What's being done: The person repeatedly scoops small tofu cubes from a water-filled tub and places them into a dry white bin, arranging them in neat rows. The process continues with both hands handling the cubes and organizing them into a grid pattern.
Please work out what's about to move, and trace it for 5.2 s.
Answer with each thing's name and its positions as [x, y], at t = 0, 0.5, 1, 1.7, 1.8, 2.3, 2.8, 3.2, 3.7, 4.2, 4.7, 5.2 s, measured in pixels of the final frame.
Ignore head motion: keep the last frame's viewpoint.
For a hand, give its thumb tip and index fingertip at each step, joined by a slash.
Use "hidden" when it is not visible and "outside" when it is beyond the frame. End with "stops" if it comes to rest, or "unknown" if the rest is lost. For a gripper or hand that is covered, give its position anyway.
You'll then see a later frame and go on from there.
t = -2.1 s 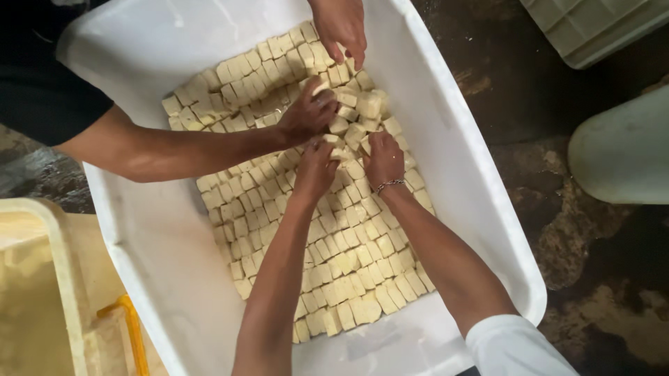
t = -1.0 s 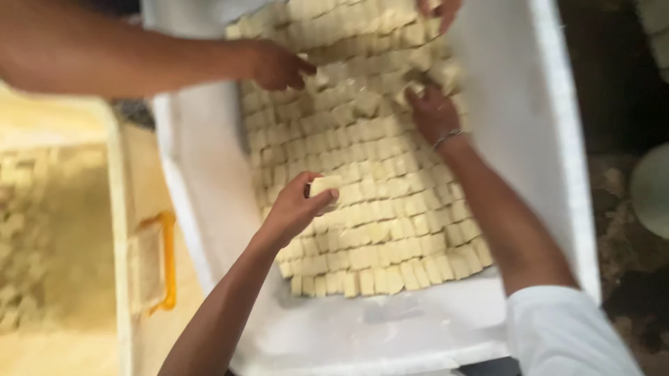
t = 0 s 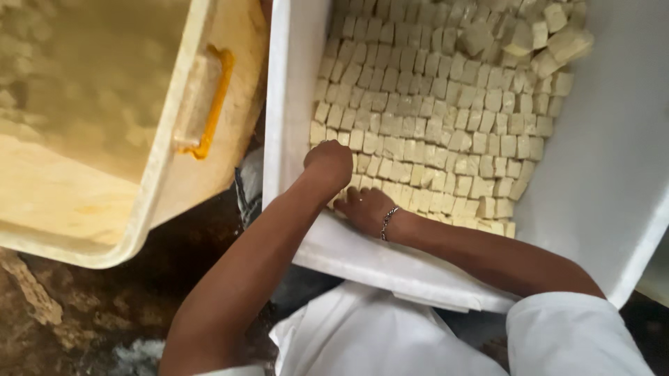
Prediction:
pale tofu cube: [404, 131] [354, 199] hidden hidden hidden hidden hidden hidden hidden hidden hidden hidden
pair of pale tofu cubes: hidden hidden hidden hidden hidden hidden hidden [286, 249] [301, 228] stops
left hand: [338, 170]/[338, 168] [337, 208]/[334, 202] [330, 203]/[327, 203] [317, 207]/[318, 197] [319, 204]/[318, 188] [301, 105]/[306, 81] [275, 96]/[270, 83] [220, 122]/[221, 105] [229, 105]/[235, 96] [246, 100]/[245, 87] [371, 161]/[371, 140] [395, 191]/[399, 169]
right hand: [348, 214]/[341, 203] [362, 221]/[346, 210] [348, 208]/[350, 202] [368, 159]/[360, 152] [399, 94]/[395, 85] [451, 40]/[460, 24] [295, 212]/[300, 209] [278, 248]/[284, 238] [344, 164]/[338, 154] [515, 10]/[524, 9] [491, 50]/[494, 24] outside

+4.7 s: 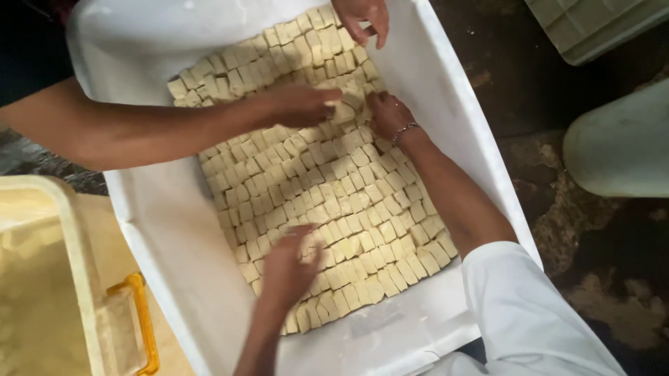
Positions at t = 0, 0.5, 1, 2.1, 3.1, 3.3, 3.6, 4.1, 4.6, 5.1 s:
pale tofu cube: hidden [368, 60] [353, 56] [425, 245] [401, 245] [397, 245] [391, 245] hidden hidden hidden
left hand: [313, 246]/[307, 227] [343, 263]/[340, 242] [342, 271]/[338, 250] [384, 286]/[384, 266] [405, 269]/[398, 259] [398, 270]/[393, 261] [402, 275]/[396, 269] [371, 283]/[368, 282] [357, 282]/[352, 282] [376, 273]/[367, 273]
right hand: [377, 118]/[371, 99] [362, 73]/[378, 62] [339, 88]/[359, 69] [454, 262]/[422, 245] [407, 268]/[403, 259] [403, 270]/[402, 264] [403, 269]/[402, 262] [366, 285]/[361, 273] [352, 274]/[342, 258] [350, 251]/[345, 246]

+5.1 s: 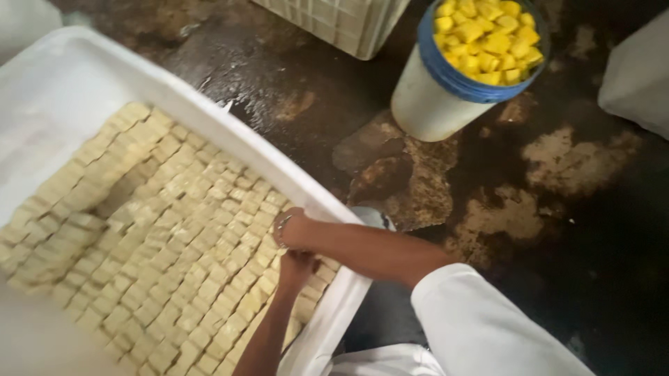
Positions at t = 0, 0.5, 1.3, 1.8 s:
left hand: [318, 254]/[314, 257] [341, 229]/[337, 223] outside outside
right hand: [291, 244]/[288, 242] [301, 176]/[295, 178] [284, 202]/[278, 194] outside

